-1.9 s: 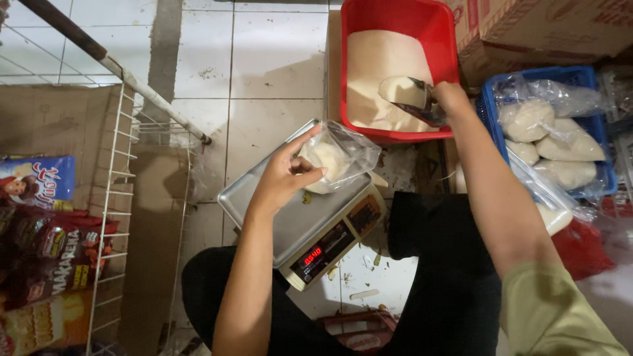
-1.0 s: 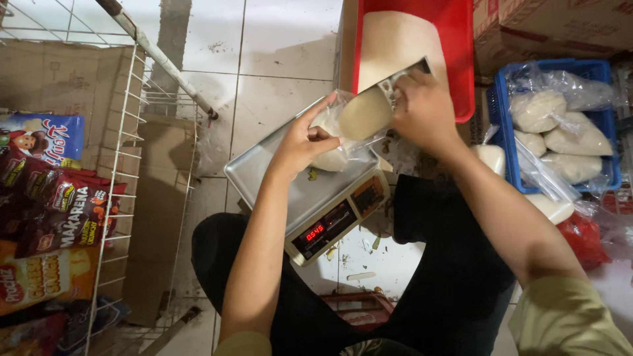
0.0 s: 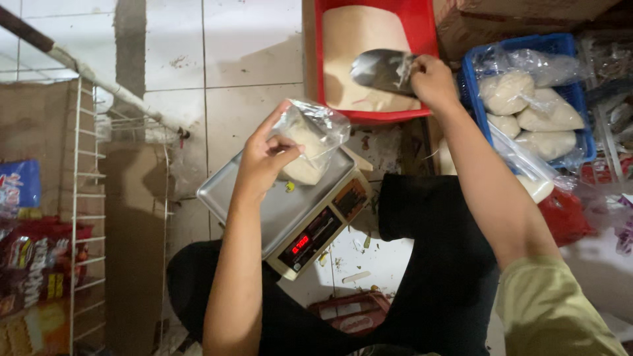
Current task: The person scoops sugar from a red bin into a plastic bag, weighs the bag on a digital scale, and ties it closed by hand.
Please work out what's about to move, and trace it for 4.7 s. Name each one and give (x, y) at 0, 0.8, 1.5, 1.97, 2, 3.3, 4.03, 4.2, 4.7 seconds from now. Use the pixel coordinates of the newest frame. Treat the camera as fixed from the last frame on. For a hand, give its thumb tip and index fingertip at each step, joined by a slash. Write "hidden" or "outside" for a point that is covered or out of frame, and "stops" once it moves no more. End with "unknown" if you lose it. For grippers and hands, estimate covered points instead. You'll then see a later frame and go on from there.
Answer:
metal scoop: (384, 71) (410, 54) (400, 75) (384, 53) (388, 53) (372, 96) (379, 90) (382, 87) (386, 83)
right hand: (413, 67)/(409, 66) (399, 73)/(396, 72) (394, 79)/(393, 79) (392, 74)/(384, 69) (396, 72)/(388, 66) (389, 92)/(387, 93) (396, 84)/(393, 86) (402, 80)/(398, 83) (410, 72)/(406, 73)

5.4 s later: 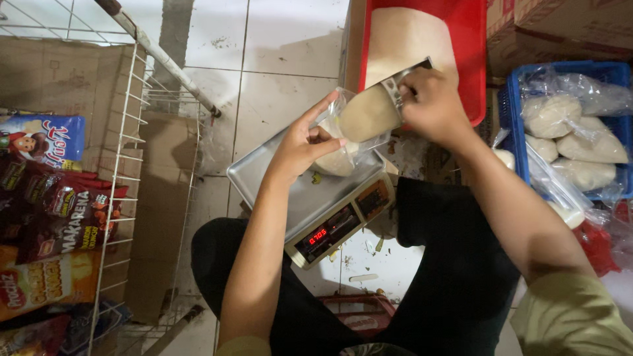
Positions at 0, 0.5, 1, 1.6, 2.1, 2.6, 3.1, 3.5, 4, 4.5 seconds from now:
metal scoop: (382, 103) (371, 106) (372, 95) (428, 74) (416, 81) (427, 62) (409, 99) (390, 107) (407, 89) (422, 83)
open clear plastic bag of sugar: (337, 141) (337, 143) (335, 141) (351, 132) (355, 132) (353, 130) (354, 132) (354, 131) (354, 133) (349, 133)
left hand: (344, 146)/(335, 93) (340, 145)/(330, 94) (333, 135)/(321, 88) (338, 144)/(332, 92) (336, 144)/(336, 99) (335, 145)/(336, 100) (335, 144)/(335, 99) (337, 145)/(337, 100) (335, 145)/(335, 99) (336, 145)/(334, 96)
right hand: (406, 93)/(404, 92) (379, 125)/(372, 109) (375, 130)/(366, 112) (457, 76)/(450, 78) (418, 87)/(417, 85) (433, 81)/(424, 76) (418, 102)/(418, 101) (403, 104)/(406, 107) (426, 88)/(422, 88) (449, 76)/(443, 80)

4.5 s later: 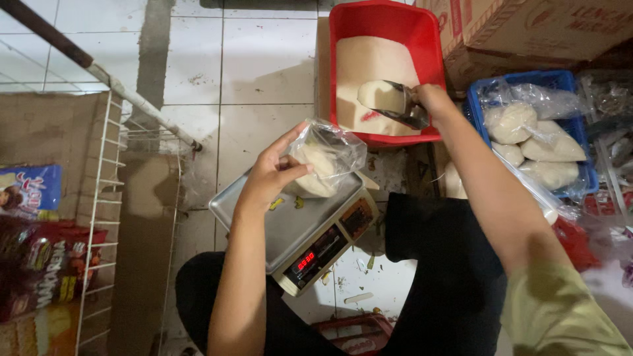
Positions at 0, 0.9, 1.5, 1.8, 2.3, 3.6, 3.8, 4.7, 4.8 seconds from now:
metal scoop: (392, 102) (342, 130) (358, 120) (399, 95) (396, 89) (435, 102) (426, 105) (428, 97) (427, 100)
open clear plastic bag of sugar: (322, 159) (309, 171) (314, 164) (320, 157) (322, 154) (324, 162) stops
right hand: (415, 94)/(410, 98) (358, 149)/(343, 129) (389, 113)/(387, 111) (415, 103)/(414, 104) (395, 99)/(400, 96) (416, 118)/(420, 113) (405, 120)/(412, 115) (413, 117)/(421, 101) (412, 113)/(420, 101)

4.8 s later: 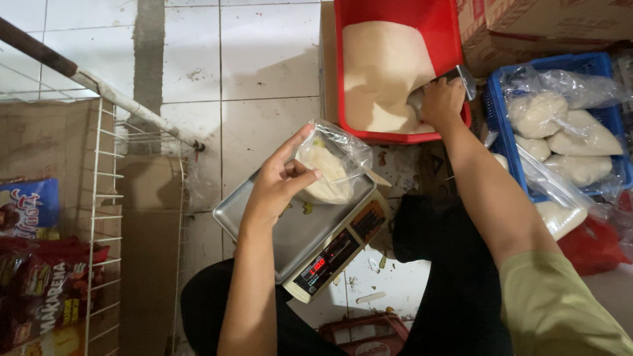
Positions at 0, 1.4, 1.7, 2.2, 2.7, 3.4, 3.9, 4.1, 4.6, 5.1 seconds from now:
metal scoop: (440, 88) (397, 115) (383, 119) (386, 112) (402, 108) (379, 109) (377, 110) (382, 113) stops
right hand: (424, 103)/(433, 90) (408, 116)/(410, 116) (393, 120)/(396, 120) (407, 107)/(404, 110) (421, 106)/(416, 105) (397, 108)/(392, 115) (390, 102)/(397, 96) (371, 112)/(370, 99) (362, 102)/(362, 98) (403, 113)/(403, 110)

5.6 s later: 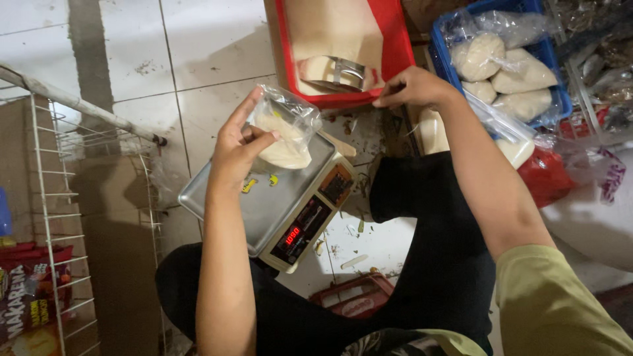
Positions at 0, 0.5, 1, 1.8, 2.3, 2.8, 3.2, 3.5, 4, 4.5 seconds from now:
metal scoop: (333, 74) (332, 77) (337, 74) (348, 47) (330, 83) (297, 92) (284, 92) (289, 78) (351, 56) (348, 65)
right hand: (379, 106)/(382, 102) (357, 70)/(355, 68) (347, 68)/(356, 72) (367, 35)/(364, 42) (352, 62)/(353, 67) (316, 79)/(319, 73) (300, 98)/(298, 94) (304, 110)/(295, 102) (373, 47)/(380, 48) (356, 76)/(358, 68)

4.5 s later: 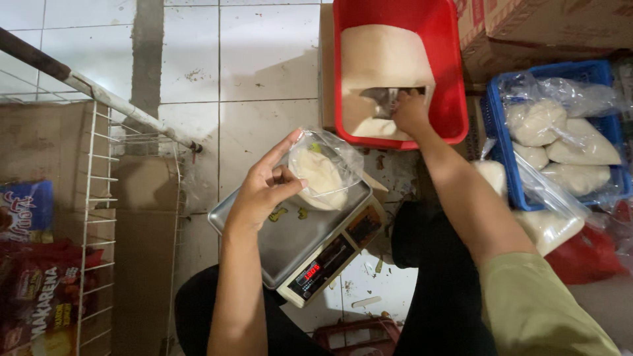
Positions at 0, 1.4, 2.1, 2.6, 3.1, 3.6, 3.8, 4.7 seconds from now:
metal scoop: (390, 101) (399, 87) (356, 126) (332, 151) (349, 134) (404, 88) (399, 92) (355, 141)
open clear plastic bag of sugar: (322, 171) (322, 178) (310, 183) (304, 189) (312, 186) (317, 170) (317, 171) (308, 180)
right hand: (396, 112)/(398, 105) (428, 80)/(420, 82) (381, 116)/(376, 111) (375, 131)/(364, 127) (382, 120)/(376, 117) (423, 90)/(418, 82) (412, 98)/(408, 91) (380, 159)/(376, 150)

